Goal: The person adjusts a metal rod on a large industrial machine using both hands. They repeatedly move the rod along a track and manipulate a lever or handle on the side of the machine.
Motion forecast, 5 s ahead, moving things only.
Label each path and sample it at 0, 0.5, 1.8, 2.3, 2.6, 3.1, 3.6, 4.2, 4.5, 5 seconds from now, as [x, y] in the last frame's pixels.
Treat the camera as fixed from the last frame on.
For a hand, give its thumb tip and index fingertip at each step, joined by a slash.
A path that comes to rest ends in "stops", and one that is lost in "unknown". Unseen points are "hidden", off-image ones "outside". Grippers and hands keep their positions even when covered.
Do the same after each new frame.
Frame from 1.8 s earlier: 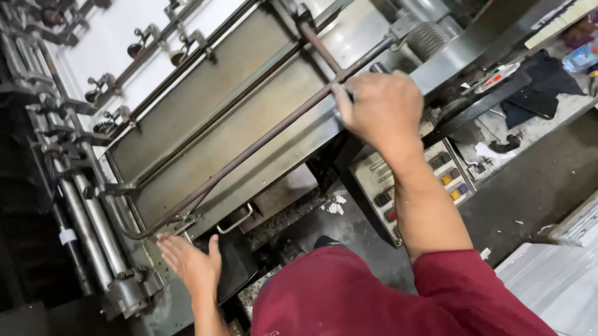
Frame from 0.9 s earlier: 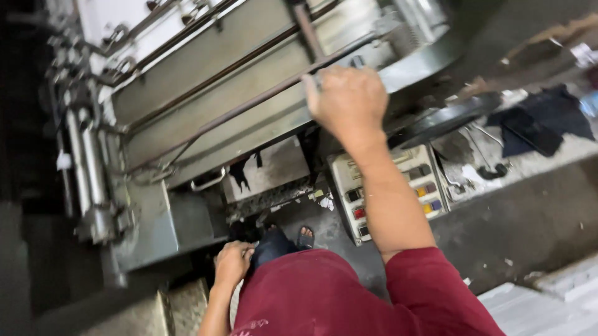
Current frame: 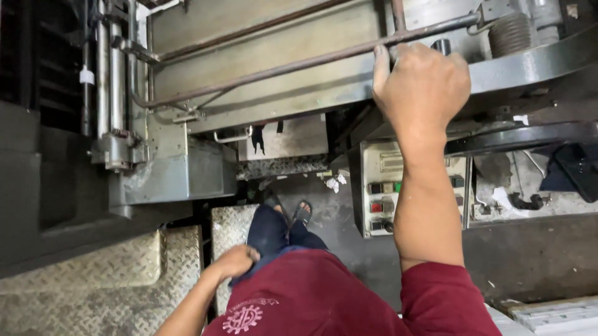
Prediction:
left hand: [254, 256]/[256, 258] [275, 235]/[268, 233] [310, 158]/[309, 150] [307, 155]/[305, 142] [305, 160]/[298, 152] [304, 162]/[298, 152] [303, 161]/[297, 153] [306, 163]/[297, 154] [323, 162]/[324, 153] [314, 163]/[312, 157]
right hand: [385, 49]/[405, 67] [391, 51]/[405, 62] [398, 59]/[416, 60] [419, 78]/[435, 78] [419, 75]/[431, 78] [425, 77]/[438, 82] [431, 78]/[441, 82] [417, 60]/[427, 70] [434, 54]/[439, 68] [452, 63]/[461, 77]

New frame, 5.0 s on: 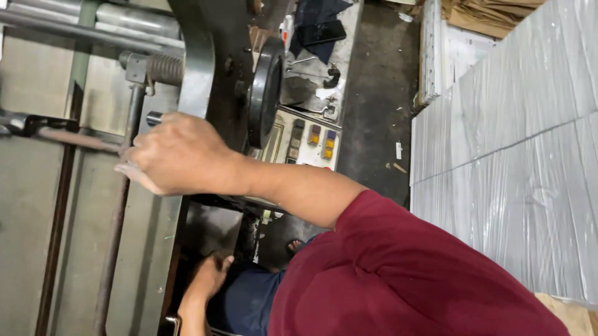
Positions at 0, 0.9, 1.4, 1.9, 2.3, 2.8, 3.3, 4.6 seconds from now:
right hand: [119, 170]/[143, 156] [114, 169]/[147, 159] [120, 170]/[148, 157] [115, 173]/[139, 159] [109, 181]/[132, 165] [97, 190]/[120, 174] [140, 165]/[150, 153] [152, 152]/[155, 140]

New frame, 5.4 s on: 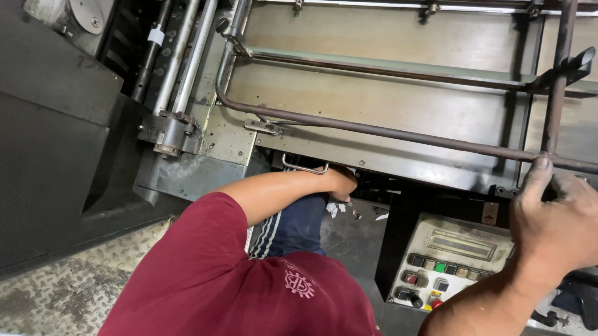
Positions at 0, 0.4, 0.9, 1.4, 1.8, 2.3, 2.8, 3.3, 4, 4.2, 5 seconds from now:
right hand: [543, 186]/[548, 191] [543, 185]/[545, 187] [546, 179]/[546, 184] [548, 179]/[550, 182] [549, 180]/[548, 185] [550, 179]/[552, 182] [551, 179]/[552, 182] [553, 176]/[553, 181] [555, 177]/[556, 177] stops

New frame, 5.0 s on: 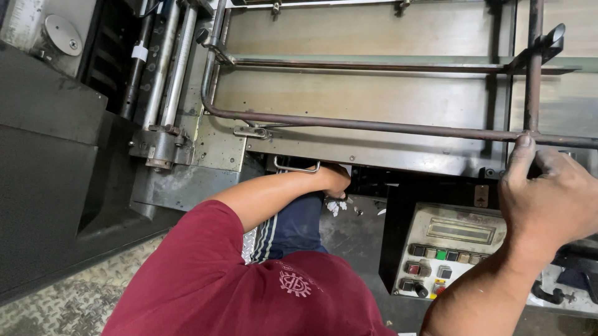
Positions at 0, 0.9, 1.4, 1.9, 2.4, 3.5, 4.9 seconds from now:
left hand: [343, 198]/[335, 185] [344, 204]/[336, 195] [340, 205]/[332, 197] [340, 205]/[331, 196] stops
right hand: [531, 160]/[534, 159] [547, 157]/[551, 171] [541, 160]/[543, 180] [542, 161]/[544, 178] [538, 162]/[540, 177] [539, 158]/[544, 171] [529, 158]/[537, 164]

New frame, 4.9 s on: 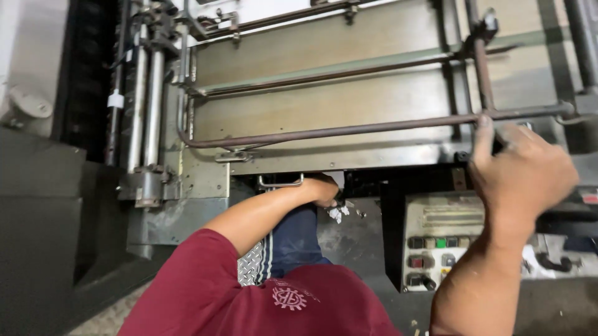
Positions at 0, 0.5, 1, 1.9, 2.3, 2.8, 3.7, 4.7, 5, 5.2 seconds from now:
right hand: [492, 131]/[502, 136] [492, 137]/[497, 139] [491, 135]/[494, 139] [477, 131]/[483, 136] [478, 138]/[485, 139] [479, 138]/[486, 137] [483, 141]/[493, 139] [488, 135]/[493, 137] [478, 121]/[490, 132] [478, 124]/[486, 136]

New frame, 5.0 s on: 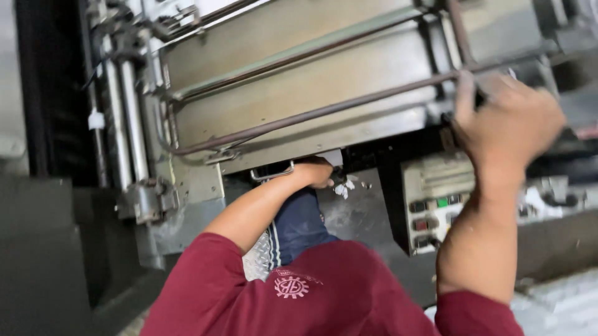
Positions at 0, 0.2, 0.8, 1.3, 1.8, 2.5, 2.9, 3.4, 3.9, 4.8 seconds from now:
right hand: [472, 84]/[486, 94] [472, 86]/[482, 99] [472, 85]/[487, 96] [475, 84]/[490, 98] [474, 86]/[487, 97] [468, 88]/[478, 91] [465, 95]/[472, 105] [471, 101]/[480, 98] [468, 98]/[474, 97] [467, 96]/[473, 96]

